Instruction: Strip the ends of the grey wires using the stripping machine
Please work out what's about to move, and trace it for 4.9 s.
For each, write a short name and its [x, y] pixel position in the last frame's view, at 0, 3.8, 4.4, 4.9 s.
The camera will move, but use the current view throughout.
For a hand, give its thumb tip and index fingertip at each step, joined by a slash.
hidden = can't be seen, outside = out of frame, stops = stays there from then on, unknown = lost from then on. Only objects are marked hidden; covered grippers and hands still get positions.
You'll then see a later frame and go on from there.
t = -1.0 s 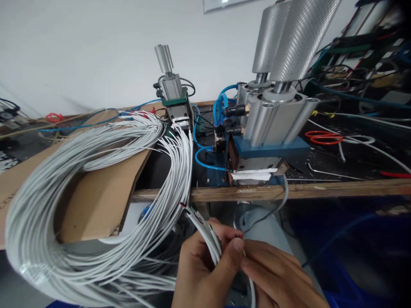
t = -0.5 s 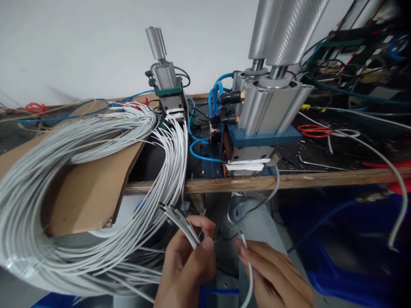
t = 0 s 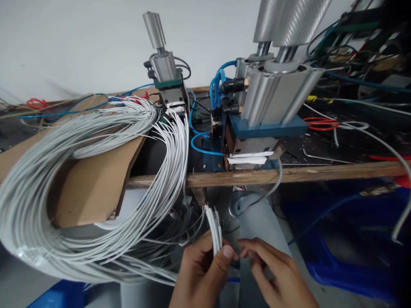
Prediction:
bunch of grey wires: [214, 229] [197, 227] [148, 214] [156, 230]
single grey wire: hidden [239, 259] [240, 199] [238, 197]
left hand: [234, 243]/[235, 264] [240, 227]/[227, 242] [219, 205]/[199, 192] [229, 207]/[212, 198]

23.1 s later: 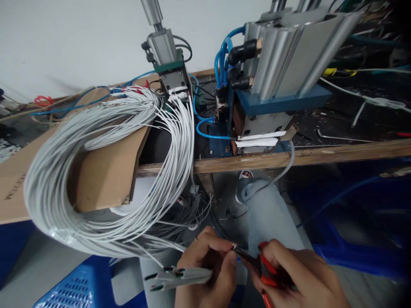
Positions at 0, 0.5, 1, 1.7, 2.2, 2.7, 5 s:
bunch of grey wires: [183, 276] [195, 260] [218, 234] [197, 212] [194, 232] [194, 230] [210, 237]
single grey wire: [234, 249] [237, 243] [243, 246] [252, 249] [244, 241] [243, 253] [241, 235]
red-handled scissors: [265, 269] [308, 183] [347, 107] stops
left hand: [235, 246]/[235, 255] [240, 241]/[238, 252] [234, 242]/[243, 249] [223, 224]/[234, 234] [236, 227]/[241, 236] [239, 237]/[238, 245] [237, 226]/[235, 243]

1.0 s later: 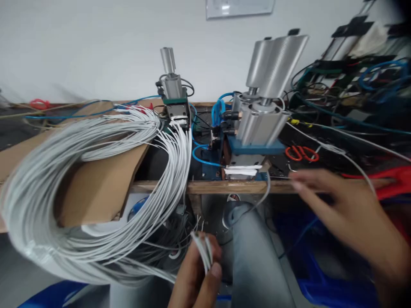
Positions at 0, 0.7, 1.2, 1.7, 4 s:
bunch of grey wires: [204, 252] [188, 230] [184, 250] [182, 249] [197, 257]
single grey wire: [225, 264] [232, 266] [226, 259] [225, 272] [225, 255]
left hand: [218, 258]/[225, 268] [210, 241]/[218, 252] [221, 245]/[225, 254] [223, 257]/[221, 264] [221, 245]/[218, 264]
right hand: [293, 185]/[288, 178] [236, 250]/[233, 271] unknown

